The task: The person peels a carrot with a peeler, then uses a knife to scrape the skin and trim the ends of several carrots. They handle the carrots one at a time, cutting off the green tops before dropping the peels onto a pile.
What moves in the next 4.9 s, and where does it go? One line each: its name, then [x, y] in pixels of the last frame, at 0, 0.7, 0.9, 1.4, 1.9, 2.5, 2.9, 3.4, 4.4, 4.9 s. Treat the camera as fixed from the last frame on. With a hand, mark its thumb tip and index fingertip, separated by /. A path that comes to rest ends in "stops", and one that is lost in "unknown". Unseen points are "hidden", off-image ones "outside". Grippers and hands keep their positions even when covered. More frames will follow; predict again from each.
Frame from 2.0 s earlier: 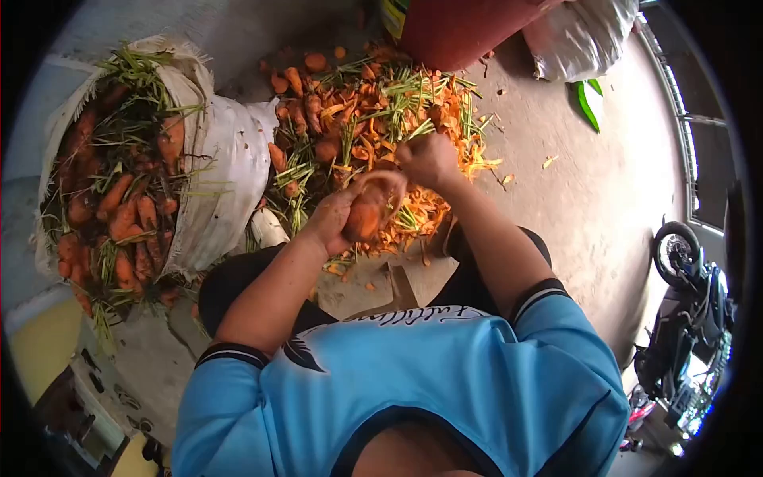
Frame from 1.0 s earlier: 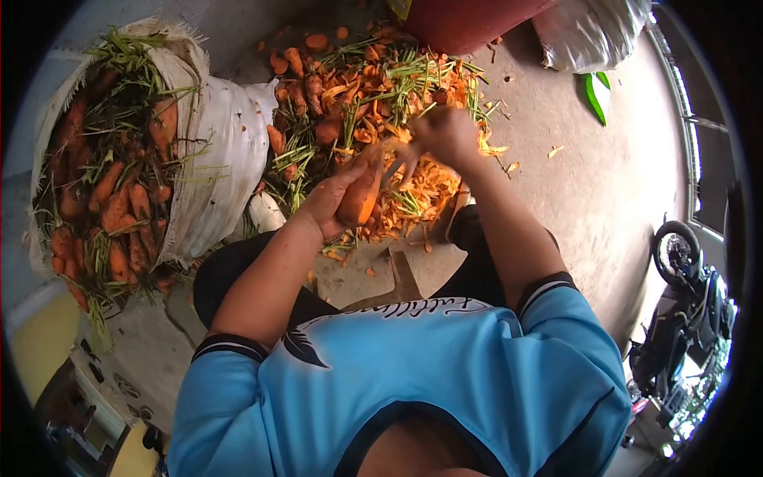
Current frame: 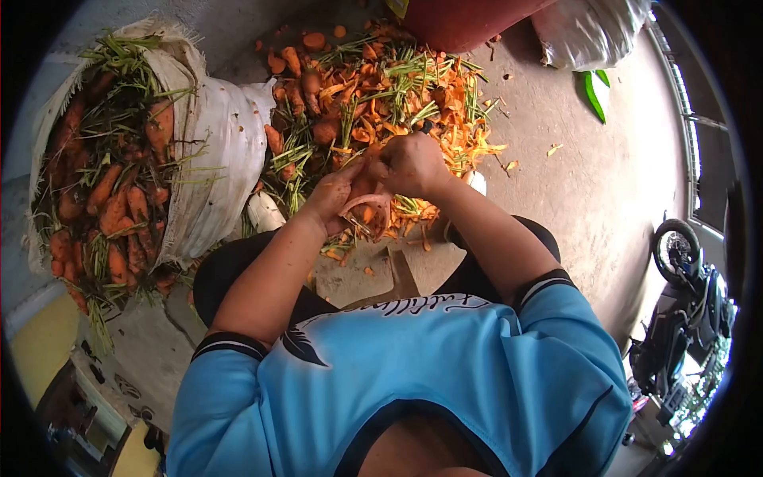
large thick carrot: [365, 191] [371, 196] [365, 188] [363, 191] [368, 204] [363, 197] [367, 199] [367, 207] [371, 203] [369, 200]
pink Y-shaped peeler: [372, 202] [437, 130] [383, 188] [421, 132] [374, 206] [379, 197] [425, 134] [374, 204] [422, 142] [421, 138]
left hand: [361, 157]/[383, 170] [368, 168]/[384, 162] [361, 163]/[382, 170] [364, 162]/[379, 163] [371, 160]/[390, 170] [365, 163]/[379, 169] [367, 166]/[382, 174] [374, 165]/[389, 174] [370, 170]/[384, 177] [367, 166]/[389, 176]
right hand: [374, 165]/[389, 165] [447, 110]/[462, 123] [389, 148]/[406, 156] [438, 108]/[449, 125] [379, 171]/[386, 169] [381, 158]/[395, 160] [439, 111]/[451, 127] [378, 168]/[389, 169] [432, 115]/[447, 127] [430, 112]/[447, 127]

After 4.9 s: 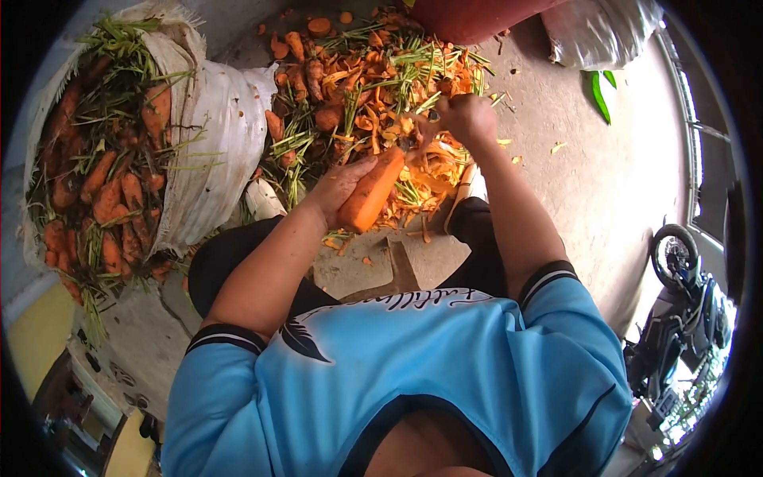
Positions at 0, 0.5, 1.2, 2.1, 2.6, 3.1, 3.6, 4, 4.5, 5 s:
large thick carrot: [372, 191] [365, 183] [366, 191] [364, 181] [369, 185] [369, 183] [354, 164] stops
pink Y-shaped peeler: [427, 129] [420, 129] [376, 190] [399, 155] [416, 131] [431, 110] stops
black-handled kitchen knife: [402, 139] [402, 139] [402, 139] [402, 139] [402, 139] [402, 139] [402, 139] [402, 139] [400, 131] [362, 86]
left hand: [372, 155]/[393, 166] [365, 150]/[386, 156] [373, 154]/[391, 160] [364, 145]/[382, 157] [366, 153]/[385, 164] [364, 148]/[382, 163] [366, 153]/[367, 152] [371, 166]/[375, 154] [374, 169]/[372, 140] [373, 178]/[379, 144]
right hand: [438, 102]/[454, 119] [432, 99]/[441, 117] [383, 149]/[397, 151] [402, 121]/[417, 132] [419, 108]/[436, 119] [440, 100]/[451, 108] [411, 138]/[405, 126] [416, 152]/[419, 130] [407, 152]/[409, 140] [408, 143]/[399, 131]

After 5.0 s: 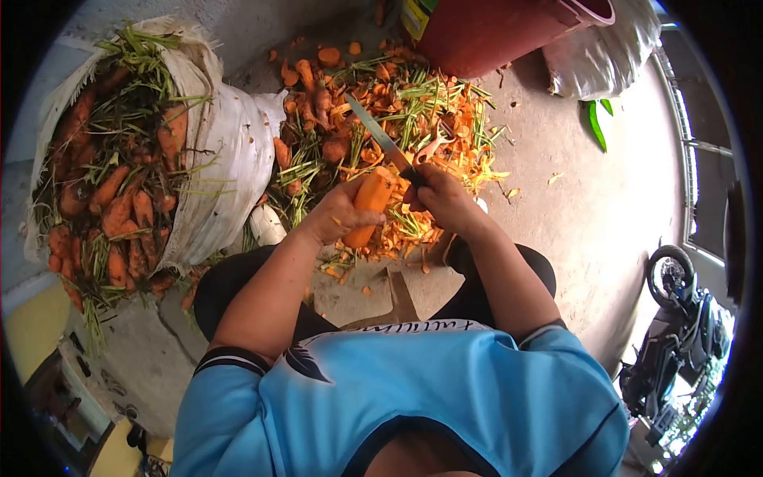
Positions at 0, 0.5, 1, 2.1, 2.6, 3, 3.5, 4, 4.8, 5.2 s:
large thick carrot: [370, 205] [376, 207] [376, 207] [373, 197] [366, 187] [369, 193] [352, 192] [353, 200] [379, 192] [379, 200]
black-handled kitchen knife: [391, 150] [404, 153] [394, 160] [381, 165] [429, 173] [423, 155] [385, 167] [374, 193] [423, 154] [400, 163]
left hand: [383, 217]/[388, 183] [390, 219]/[396, 196] [389, 223]/[394, 196] [378, 204]/[365, 191] [382, 201]/[369, 175] [385, 186]/[382, 175] [334, 156]/[346, 168] [343, 163]/[352, 175] [386, 213]/[381, 177] [385, 220]/[377, 195]
right hand: [415, 183]/[406, 171] [398, 192]/[399, 183] [385, 203]/[400, 192] [379, 186]/[392, 206] [408, 151]/[409, 190] [407, 158]/[412, 180] [375, 231]/[386, 191] [364, 225]/[386, 207] [398, 175]/[406, 196] [385, 213]/[408, 196]

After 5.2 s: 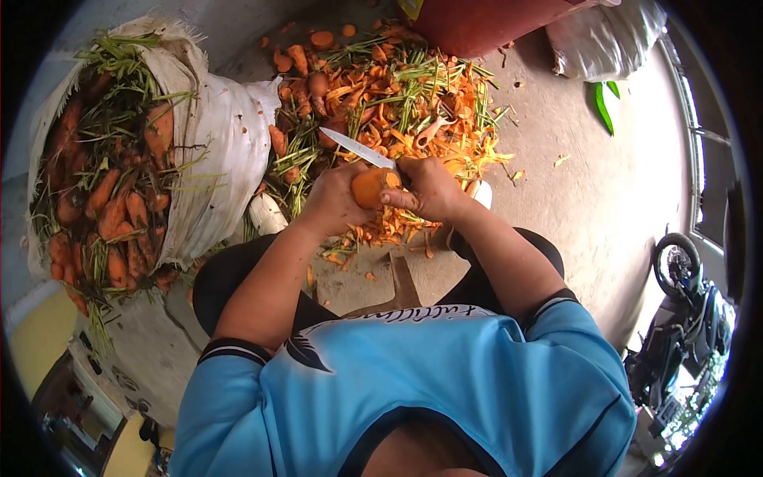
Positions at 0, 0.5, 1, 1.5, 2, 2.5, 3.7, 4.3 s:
large thick carrot: [373, 188] [367, 177] [368, 177] [358, 170] [368, 180] [360, 134] hidden hidden
black-handled kitchen knife: [374, 157] [365, 146] [367, 146] [414, 232] [418, 208] [424, 203] [422, 150] [418, 148]
dirty tapered carrot: hidden hidden hidden hidden hidden [351, 197] hidden [338, 180]
left hand: [380, 209]/[371, 182] [367, 193]/[352, 168] [370, 202]/[352, 179] [368, 192]/[352, 170] [387, 196]/[379, 174] [367, 109]/[372, 123] [351, 168]/[356, 153] [323, 165]/[320, 161]
right hand: [377, 203]/[404, 183] [370, 178]/[390, 181] [369, 172]/[386, 184] [373, 158]/[377, 190] [395, 145]/[395, 170] [411, 140]/[404, 172] [420, 155]/[414, 170] [415, 163]/[416, 174]

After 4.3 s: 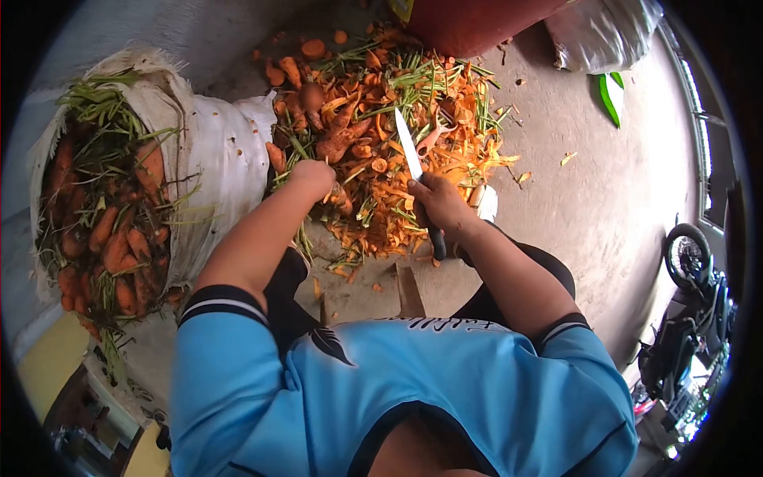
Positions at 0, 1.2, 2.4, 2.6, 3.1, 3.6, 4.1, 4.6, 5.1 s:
black-handled kitchen knife: [414, 167] [435, 150] [431, 141] [435, 148] [421, 142] [375, 168] [366, 170] [349, 159] [399, 153]
dirty tapered carrot: [337, 197] [377, 178] [379, 162] [379, 162] [360, 173] [348, 173] [344, 172] [331, 166] [363, 180]
left hand: [321, 184]/[318, 180] [360, 216]/[357, 209] [370, 198]/[348, 159] [355, 181]/[357, 171] [353, 173]/[366, 178] [341, 166]/[357, 176] [336, 159]/[353, 172] [323, 157]/[340, 171] [345, 170]/[361, 188]
right hand: [411, 183]/[413, 194] [423, 140]/[414, 151] [419, 139]/[414, 146] [415, 144]/[408, 148] [423, 137]/[413, 149] [381, 173]/[375, 158] [382, 183]/[381, 169] [372, 174]/[387, 173] [403, 170]/[408, 165]

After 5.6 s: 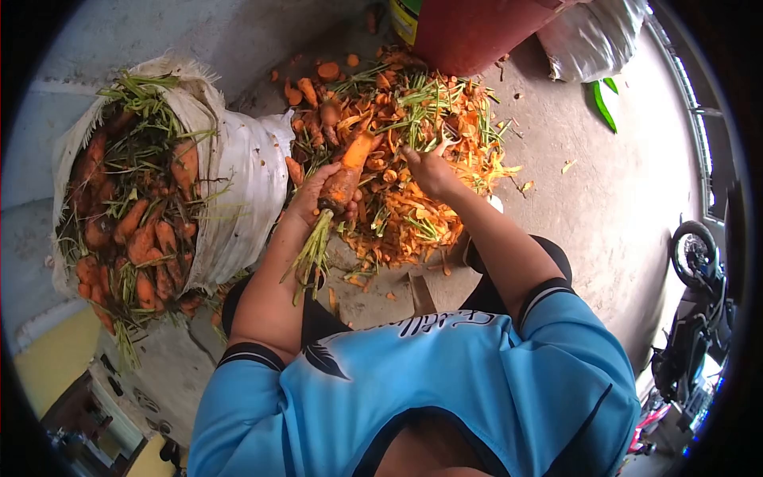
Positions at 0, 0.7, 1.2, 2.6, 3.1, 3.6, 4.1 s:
black-handled kitchen knife: [404, 149] [416, 160] [390, 164] [402, 167] [414, 150] [392, 141] [384, 143]
dirty tapered carrot: [348, 174] [371, 168] [354, 154] [393, 184] [349, 168] [348, 169] [337, 157]
left hand: [335, 162]/[355, 175] [369, 180]/[371, 156] [361, 173]/[356, 154] [401, 195]/[392, 176] [350, 154]/[354, 155] [337, 143]/[356, 149] [329, 142]/[326, 139]
right hand: [406, 149]/[414, 168] [417, 159]/[419, 182] [397, 168]/[410, 183] [403, 180]/[413, 184] [418, 147]/[427, 177] [409, 156]/[404, 156] [385, 179]/[398, 160]

